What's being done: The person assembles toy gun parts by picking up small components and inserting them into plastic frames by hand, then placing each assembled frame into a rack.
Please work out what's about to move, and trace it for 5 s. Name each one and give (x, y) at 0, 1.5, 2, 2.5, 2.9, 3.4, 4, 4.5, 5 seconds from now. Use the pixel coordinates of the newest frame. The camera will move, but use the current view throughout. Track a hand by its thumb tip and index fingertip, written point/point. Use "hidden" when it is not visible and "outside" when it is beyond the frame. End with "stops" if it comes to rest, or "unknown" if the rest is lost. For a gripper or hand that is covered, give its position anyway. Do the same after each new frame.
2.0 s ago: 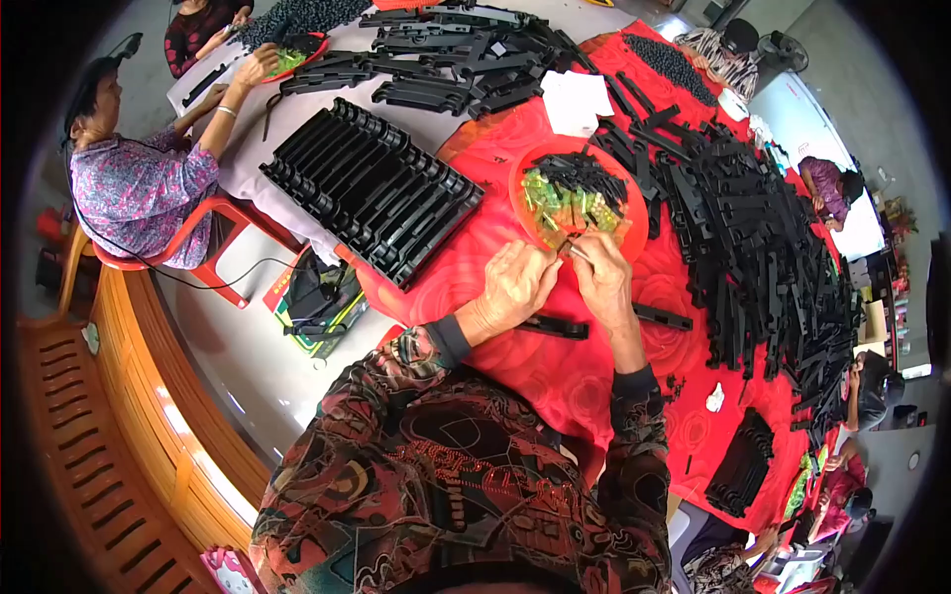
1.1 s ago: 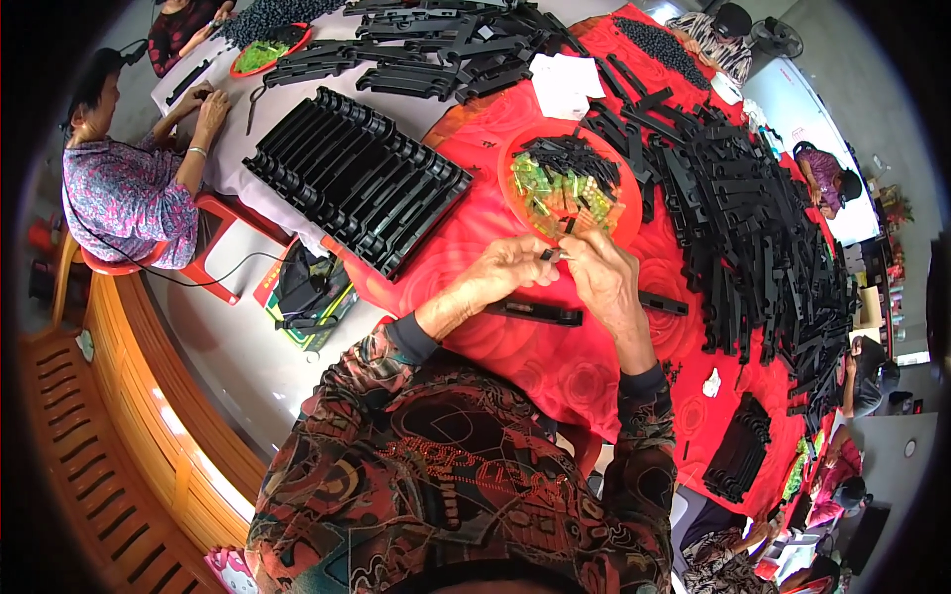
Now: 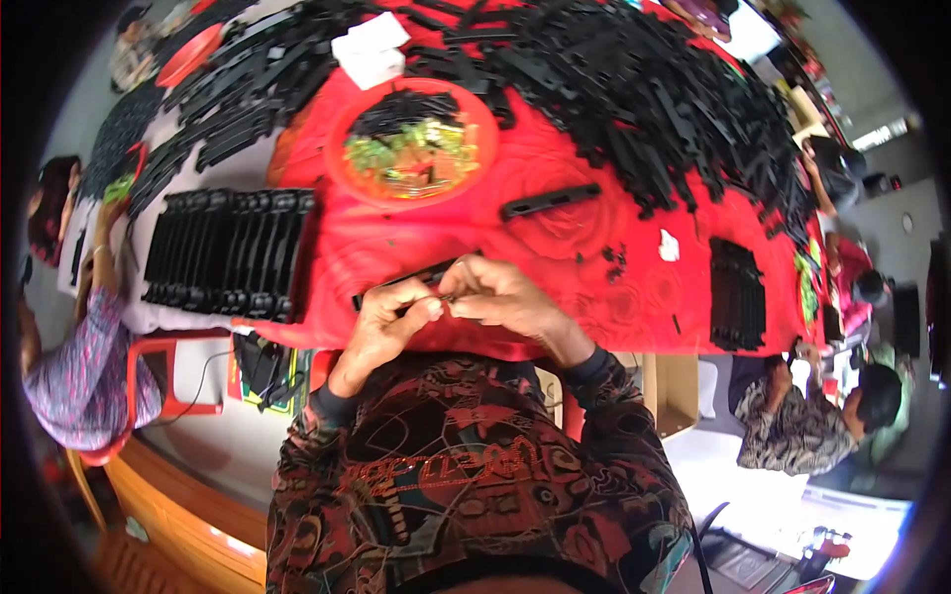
black plastic frame: (416, 278) (416, 278) (416, 278) (416, 278) (416, 278) (416, 278) (416, 278) (404, 287) (398, 290)
thin metal tool: hidden (506, 275) (487, 284) (570, 265) (616, 255) (533, 300) (492, 314) (466, 259) (464, 264)
small black plastic strip: (444, 300) (466, 300) (464, 297) (462, 294) (460, 291) (487, 311) (464, 323) (431, 280) (430, 281)
left hand: (436, 306)/(436, 312) (478, 311)/(470, 296) (468, 309)/(475, 287) (491, 316)/(490, 335) (449, 290)/(459, 295) (480, 318)/(488, 318) (457, 317)/(464, 327) (390, 306)/(381, 289) (397, 309)/(388, 289)
right hand: (453, 307)/(445, 291) (487, 284)/(499, 297) (481, 295)/(477, 298) (505, 320)/(519, 319) (601, 255)/(606, 254) (512, 309)/(504, 287) (471, 319)/(479, 312) (443, 271)/(450, 272) (444, 272)/(460, 275)

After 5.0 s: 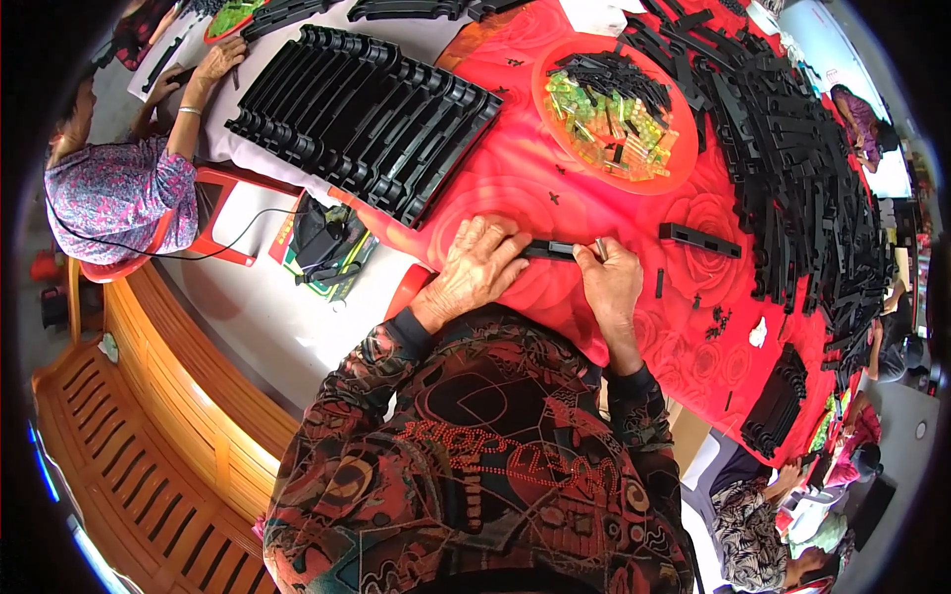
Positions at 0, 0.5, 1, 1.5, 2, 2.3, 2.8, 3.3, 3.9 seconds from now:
black plastic frame: (548, 249) (562, 251) stops
thin metal tool: (602, 249) (593, 247) (586, 245) (584, 250) (588, 250) (588, 244) (583, 246) (597, 246) (593, 240)
left hand: (521, 261)/(525, 238) (531, 268)/(544, 249) (529, 265)/(554, 249) (523, 266)/(552, 252) (529, 269)/(555, 255) (529, 262)/(548, 249) (530, 267)/(554, 253) (533, 262)/(552, 249) (533, 262)/(547, 245)

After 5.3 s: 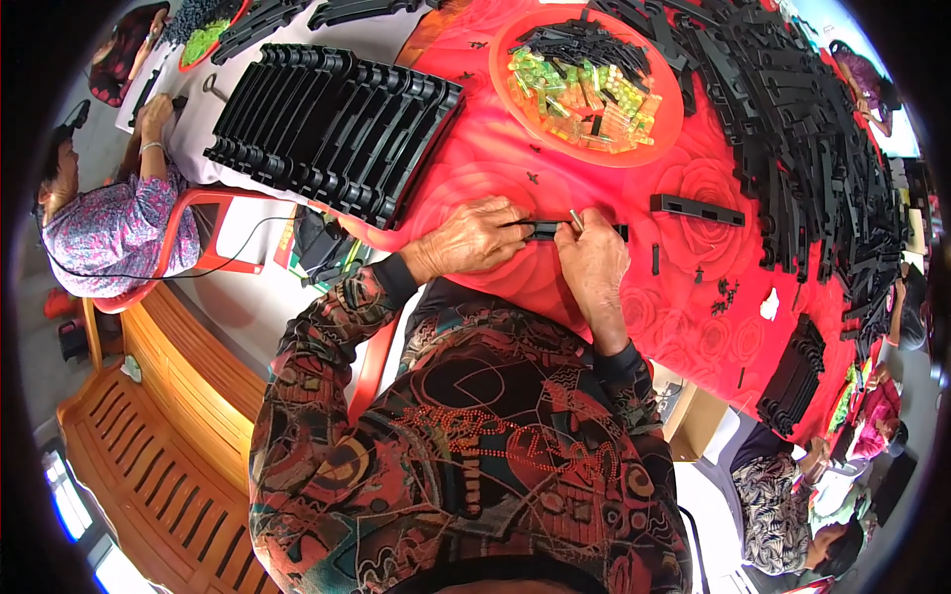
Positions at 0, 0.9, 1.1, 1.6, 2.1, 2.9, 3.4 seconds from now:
thin metal tool: (576, 220) (580, 220) (579, 220) (644, 223) (620, 232) (603, 228) (599, 230)
small black plastic strip: (545, 227) (548, 225) (553, 225) (557, 225) (565, 227) stops
left hand: (514, 249)/(524, 231) (518, 248)/(530, 230) (520, 250)/(542, 229) (516, 243)/(545, 226) (514, 245)/(554, 227) stops
right hand: (561, 227)/(580, 228) (565, 223)/(582, 227) (566, 224)/(581, 228) (644, 216)/(630, 226) (625, 225)/(619, 223) (594, 223)/(601, 227) (588, 223)/(598, 231)

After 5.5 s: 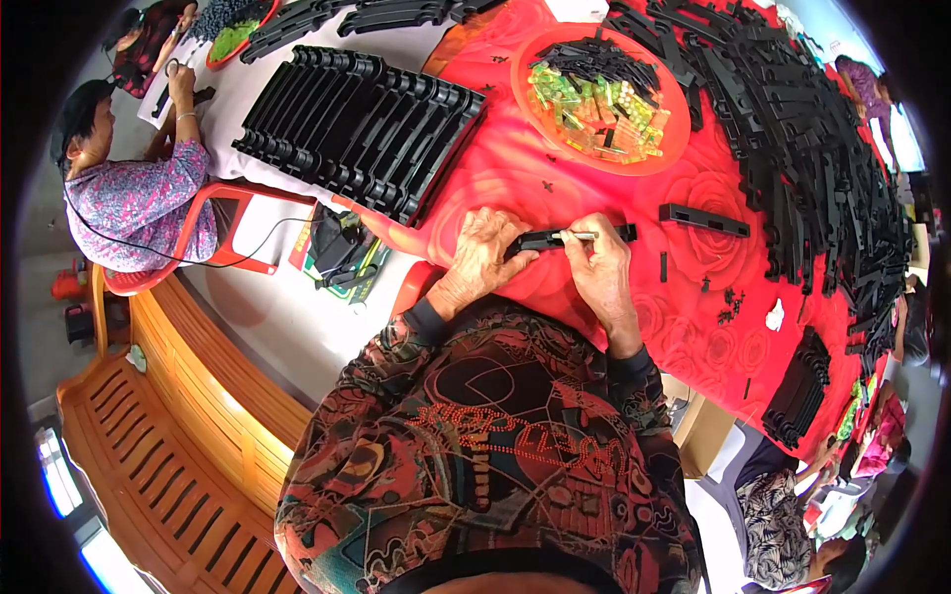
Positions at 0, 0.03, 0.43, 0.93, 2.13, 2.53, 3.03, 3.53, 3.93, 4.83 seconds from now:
black plastic frame: (562, 239) (562, 239) (559, 237) (526, 216) (355, 120) (354, 122) (352, 122) (367, 126) (367, 126) hidden
black plastic frame: (704, 220) (704, 220) (704, 220) (704, 220) (704, 220) (704, 220) (704, 220) (704, 220) (704, 220) (633, 223)
thin metal tool: (575, 235) (573, 236) (573, 231) (638, 254) (612, 265) (608, 266) (607, 268) (606, 273) (692, 279) (658, 250)
left hand: (532, 257)/(526, 229) (532, 257)/(527, 229) (544, 253)/(546, 219) (501, 244)/(497, 208) (357, 138)/(346, 142) (355, 140)/(344, 144) (351, 140)/(340, 144) (345, 135)/(332, 130) (497, 219)/(498, 212) (536, 235)/(525, 210)
right hand: (566, 234)/(579, 231) (566, 234)/(579, 232) (566, 231)/(577, 228) (635, 250)/(640, 250) (606, 260)/(613, 260) (604, 262)/(612, 262) (603, 263)/(610, 263) (609, 265)/(611, 268) (682, 274)/(677, 266) (658, 245)/(667, 232)

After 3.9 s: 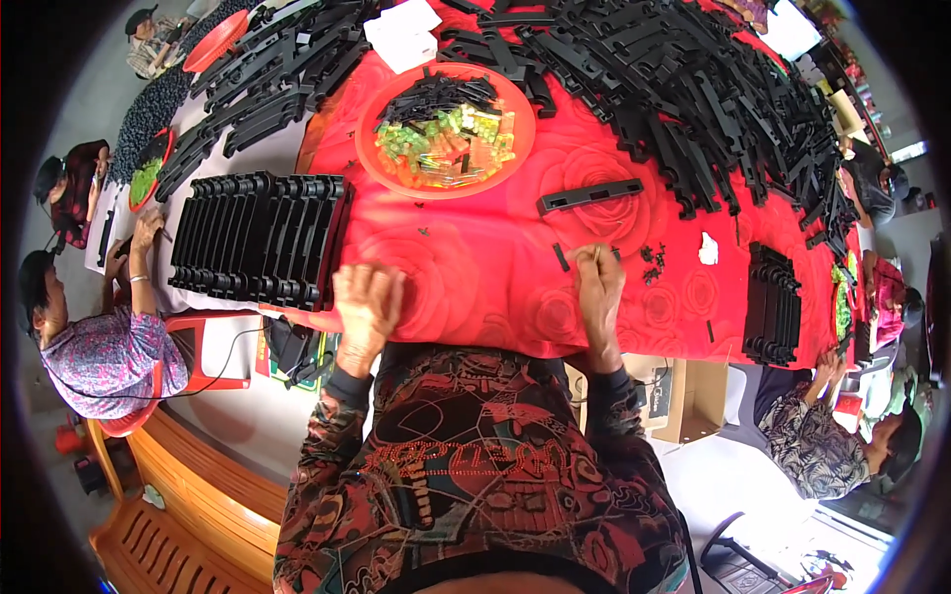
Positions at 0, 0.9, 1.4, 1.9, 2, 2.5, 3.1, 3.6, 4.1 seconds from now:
black plastic frame: (590, 195) (516, 230) (448, 264) (459, 269) (461, 269) (467, 269) stops
thin metal tool: (597, 255) (546, 245) (507, 270) (579, 257) (577, 257) (570, 260) (580, 218) (473, 150) (484, 151)
left hand: (392, 278)/(389, 271) (425, 279)/(411, 261) (423, 290)/(416, 268) (420, 294)/(413, 261) (427, 292)/(418, 262) (434, 291)/(425, 266) stops
right hand: (585, 256)/(578, 250) (546, 240)/(546, 224) (507, 268)/(504, 248) (569, 258)/(576, 256) (569, 253)/(575, 252) (587, 233)/(577, 235) (559, 214)/(565, 214) (489, 148)/(483, 139) (484, 160)/(481, 149)

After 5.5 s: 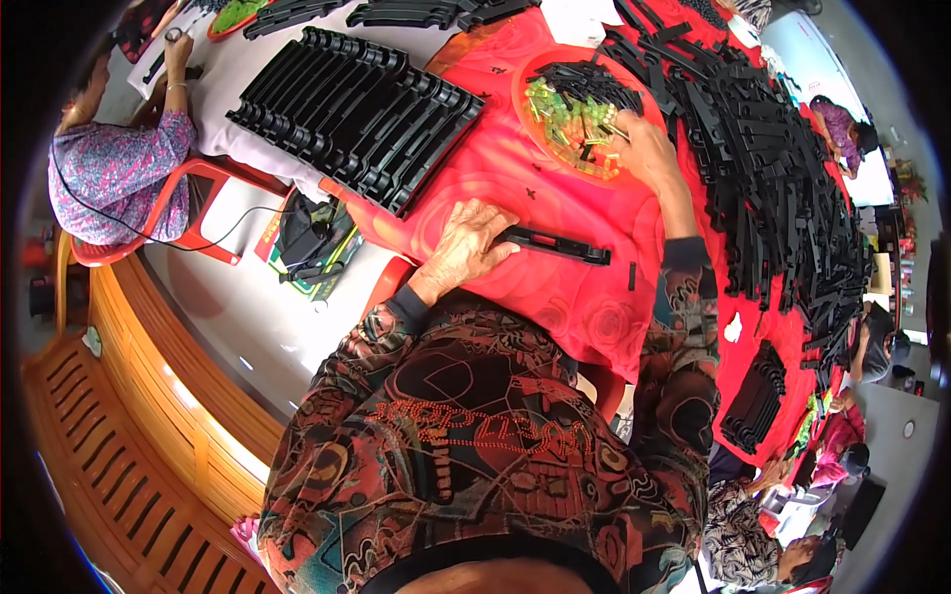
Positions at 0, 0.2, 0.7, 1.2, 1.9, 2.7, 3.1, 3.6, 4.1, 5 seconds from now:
black plastic frame: (548, 242) (545, 242) (544, 242) (544, 242) (522, 239) (544, 246) (544, 245) (544, 243) (537, 242) (526, 241)
thin metal tool: (617, 132) (603, 166) (549, 285) (572, 290) (568, 250) (552, 252) (548, 259) (600, 255) (572, 246) (557, 237)
small yellow-green vial: hidden (596, 166) (571, 222) (545, 278) (549, 244) (541, 248) (541, 245) (541, 241) (536, 242) (532, 241)
left hand: (514, 250)/(513, 218) (513, 252)/(511, 220) (540, 281)/(540, 274) (534, 273)/(533, 274) (487, 252)/(485, 227) (524, 267)/(536, 241) (521, 263)/(531, 241) (510, 255)/(512, 215) (501, 256)/(503, 221) (502, 252)/(504, 220)
right hand: (615, 139)/(618, 132) (593, 182)/(602, 176) (536, 285)/(547, 267) (552, 290)/(558, 279) (566, 252)/(569, 244) (552, 253)/(556, 247) (549, 262)/(552, 247) (590, 252)/(587, 249) (566, 243)/(571, 241) (547, 235)/(556, 235)

